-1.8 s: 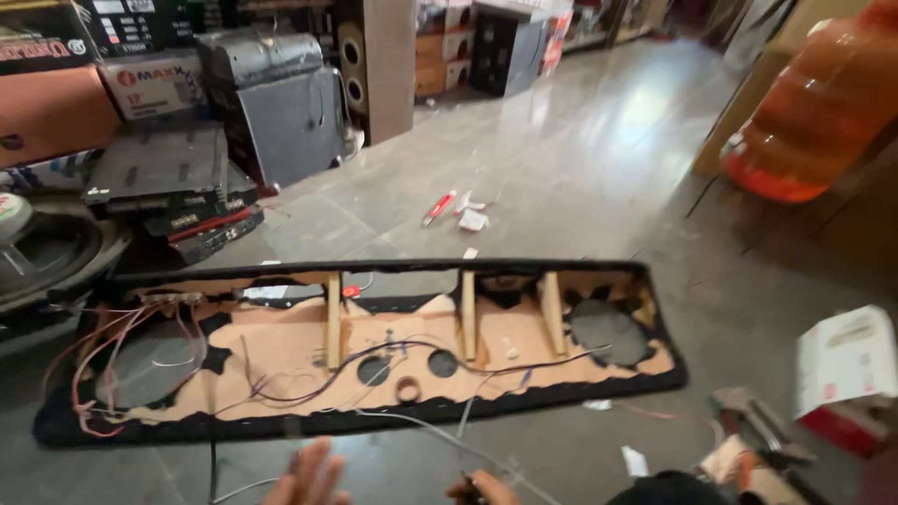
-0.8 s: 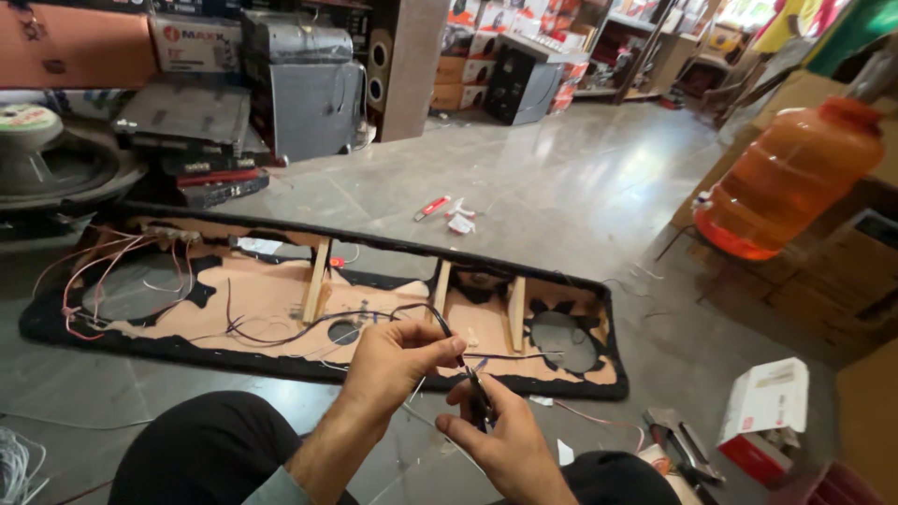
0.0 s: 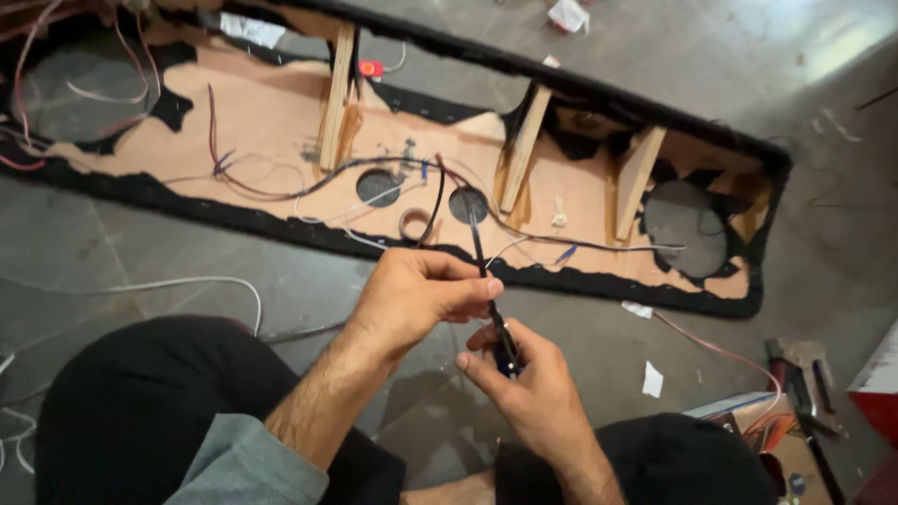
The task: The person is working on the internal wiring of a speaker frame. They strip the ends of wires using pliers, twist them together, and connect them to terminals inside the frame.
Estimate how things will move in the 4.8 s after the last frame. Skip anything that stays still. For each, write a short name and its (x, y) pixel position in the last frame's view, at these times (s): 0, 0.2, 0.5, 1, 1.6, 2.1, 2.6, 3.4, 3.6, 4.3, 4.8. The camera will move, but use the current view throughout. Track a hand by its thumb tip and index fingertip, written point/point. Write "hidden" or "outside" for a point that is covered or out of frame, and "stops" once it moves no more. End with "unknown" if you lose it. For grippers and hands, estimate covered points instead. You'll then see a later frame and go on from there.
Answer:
red and black speaker wire: (452, 174) (446, 176) (444, 181) (451, 186) (450, 186) (447, 189) (449, 187) (450, 185) (450, 184) (437, 192) (440, 191)

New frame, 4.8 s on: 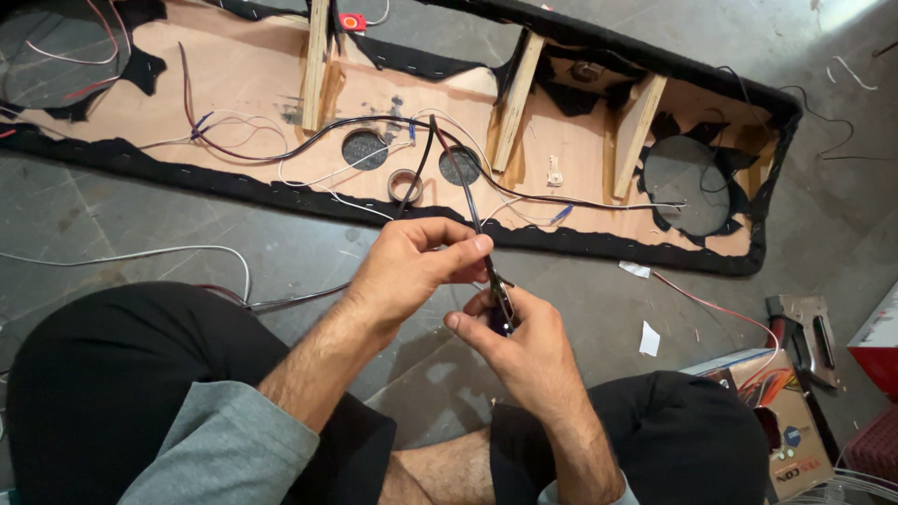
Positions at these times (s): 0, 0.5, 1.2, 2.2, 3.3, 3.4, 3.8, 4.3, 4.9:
blue-handled cutting pliers: (501, 310) (505, 306) (508, 302) (542, 303) (555, 291) (540, 295) (514, 299) (507, 298) (505, 302)
red and black speaker wire: (439, 135) (434, 131) (424, 134) (462, 131) (387, 181) (385, 182) (382, 179) (381, 185) (387, 190)
left hand: (482, 242)/(484, 250) (482, 238)/(482, 251) (484, 244)/(484, 255) (486, 243)/(478, 224) (499, 278)/(499, 264) (497, 274)/(499, 259) (494, 269)/(490, 257) (498, 269)/(493, 260) (501, 270)/(498, 264)
right hand: (453, 320)/(471, 325) (456, 316)/(480, 335) (457, 310)/(487, 331) (501, 283)/(511, 288) (523, 285)/(514, 283) (507, 297)/(502, 285) (486, 319)/(484, 292) (485, 325)/(479, 299) (484, 333)/(477, 303)

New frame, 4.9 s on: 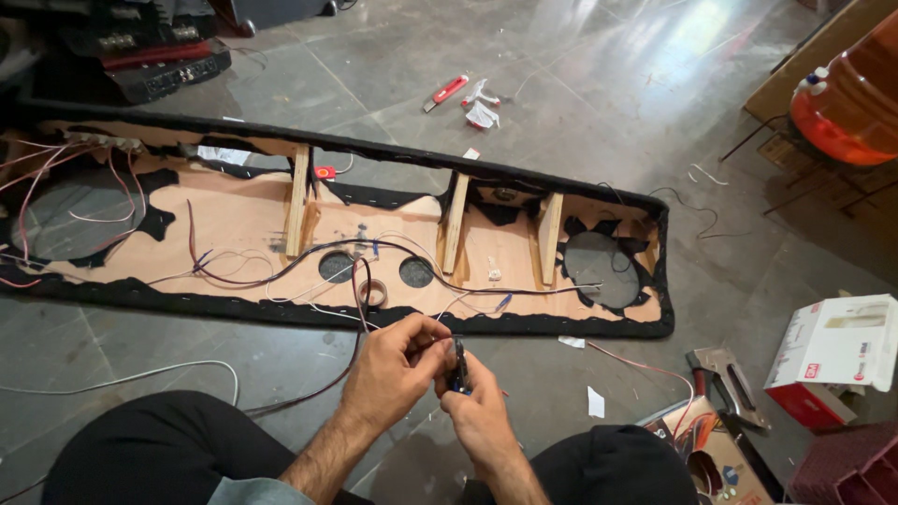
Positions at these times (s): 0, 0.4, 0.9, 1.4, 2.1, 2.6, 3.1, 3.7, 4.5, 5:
blue-handled cutting pliers: (457, 372) (459, 372) (460, 371) (462, 370) (482, 398) (505, 372) (514, 354) (474, 368) (474, 368) (461, 366)
red and black speaker wire: (356, 295) (359, 297) (362, 298) (363, 303) (387, 289) (381, 313) (381, 318) stops
left hand: (445, 343)/(444, 339) (447, 345)/(448, 342) (448, 349)/(450, 344) (450, 349)/(450, 344) (417, 325)/(423, 311) (456, 350)/(461, 316) (465, 351)/(472, 350) (459, 345)/(462, 342) (462, 348)/(463, 343) (453, 340)/(448, 333)
right hand: (444, 400)/(435, 375) (443, 401)/(435, 370) (445, 395)/(436, 376) (454, 395)/(447, 391) (462, 388)/(474, 366) (468, 355)/(475, 354) (486, 345)/(484, 346) (446, 372)/(442, 367) (452, 370)/(440, 367) (442, 373)/(427, 359)

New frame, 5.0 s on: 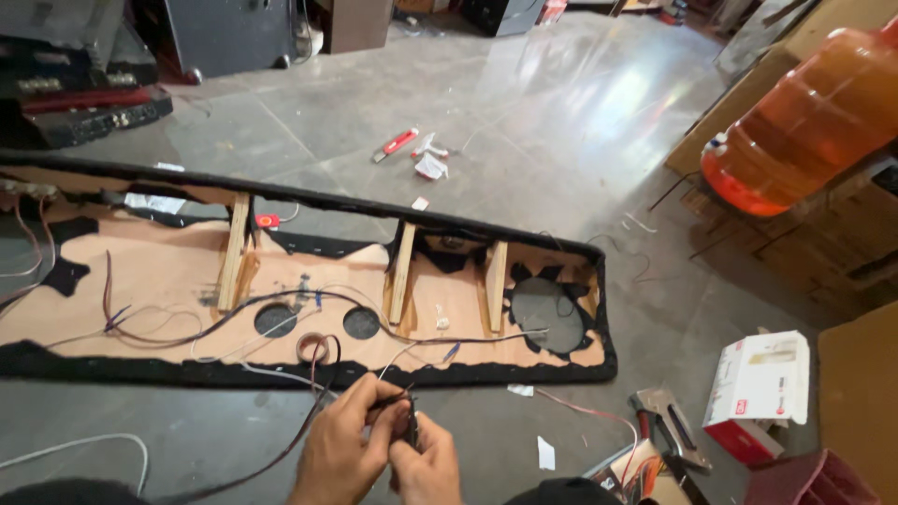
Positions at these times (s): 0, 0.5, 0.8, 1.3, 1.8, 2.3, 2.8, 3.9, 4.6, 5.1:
blue-handled cutting pliers: (411, 431) (438, 420) (473, 443) (415, 445) (401, 452) (451, 454) (434, 430) (400, 450) (398, 462) outside
red and black speaker wire: (316, 386) (316, 349) (207, 503) (277, 420) (86, 394) (93, 398) (152, 307) (149, 427) (181, 392) (218, 391)
short white wire: (283, 375) (283, 375) (283, 375) (283, 375) (283, 375) (369, 441) (369, 423) (359, 475) (305, 471) (374, 400)
left hand: (399, 406)/(393, 398) (337, 362)/(328, 368) (317, 356)/(313, 363) (122, 325)/(121, 329) outside outside (159, 316)/(154, 314) (253, 343)/(255, 380) (328, 355)/(336, 342) (386, 405)/(395, 395)
right hand: (391, 441)/(375, 426) (407, 429)/(408, 420) (465, 415)/(463, 404) (418, 460)/(426, 453) (417, 457)/(421, 454) (453, 466)/(465, 454) (437, 443)/(450, 424) (381, 436)/(389, 439) (401, 469)/(401, 446) (406, 410)/(407, 385)

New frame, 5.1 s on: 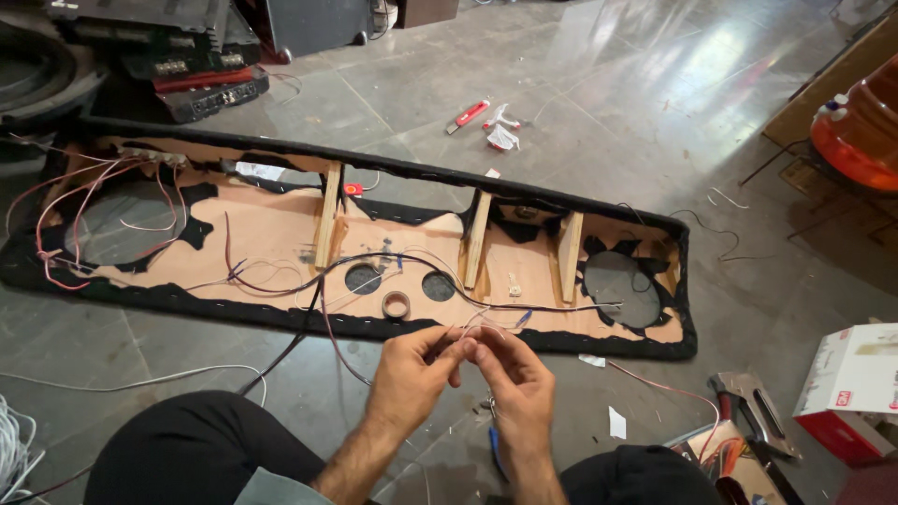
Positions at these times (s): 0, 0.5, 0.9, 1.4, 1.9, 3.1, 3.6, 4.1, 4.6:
red and black speaker wire: (327, 320) (339, 324) (342, 325) (348, 324) (353, 322) (363, 327) stops
short white wire: (464, 331) (484, 343) (492, 347) (434, 471) (438, 477) (440, 479) (436, 464) (442, 455) (439, 456)
left hand: (468, 343)/(474, 337) (477, 354)/(476, 359) (480, 357)/(469, 332) (471, 342)/(479, 334) (477, 355)/(482, 348) (483, 371)/(492, 368) (482, 366)/(489, 376) (486, 374)/(491, 382) (488, 384)/(490, 395)
right hand: (482, 353)/(482, 332) (494, 350)/(490, 337) (535, 342)/(530, 335) (504, 362)/(492, 357) (495, 367)/(488, 376) (500, 375)/(501, 392) (497, 380)/(491, 379) (497, 387)/(495, 361) (495, 390)/(490, 368)

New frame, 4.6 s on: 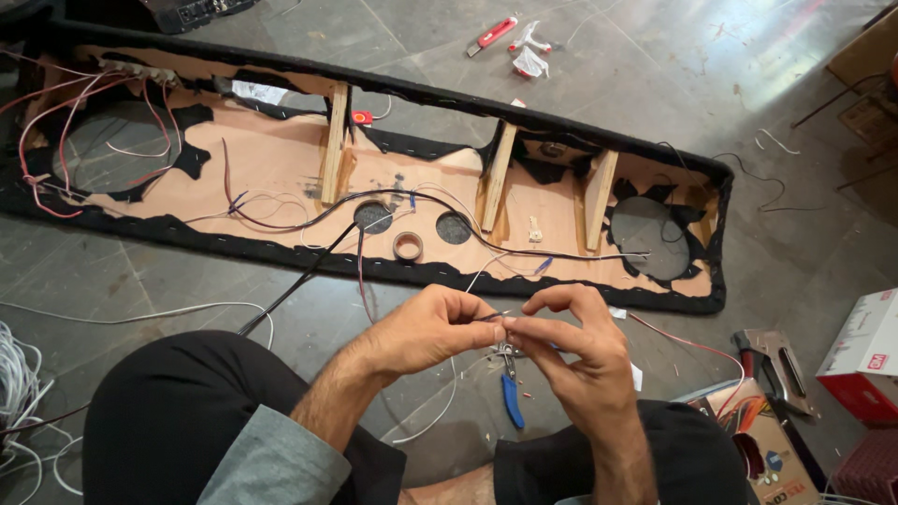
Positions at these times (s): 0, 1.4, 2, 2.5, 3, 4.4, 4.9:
red and black speaker wire: (361, 271) (332, 251) stops
left hand: (501, 332)/(501, 343) (468, 329)/(470, 315) (464, 331)/(465, 319) (461, 335)/(463, 321) (465, 332)/(465, 316) (462, 328)/(464, 314) (463, 324)/(463, 310)
right hand: (510, 340)/(507, 316) (503, 330)/(495, 344) (482, 338)/(484, 317) (483, 336)/(483, 338) (498, 342)/(500, 320) (503, 328)/(494, 331) (476, 330)/(483, 313)

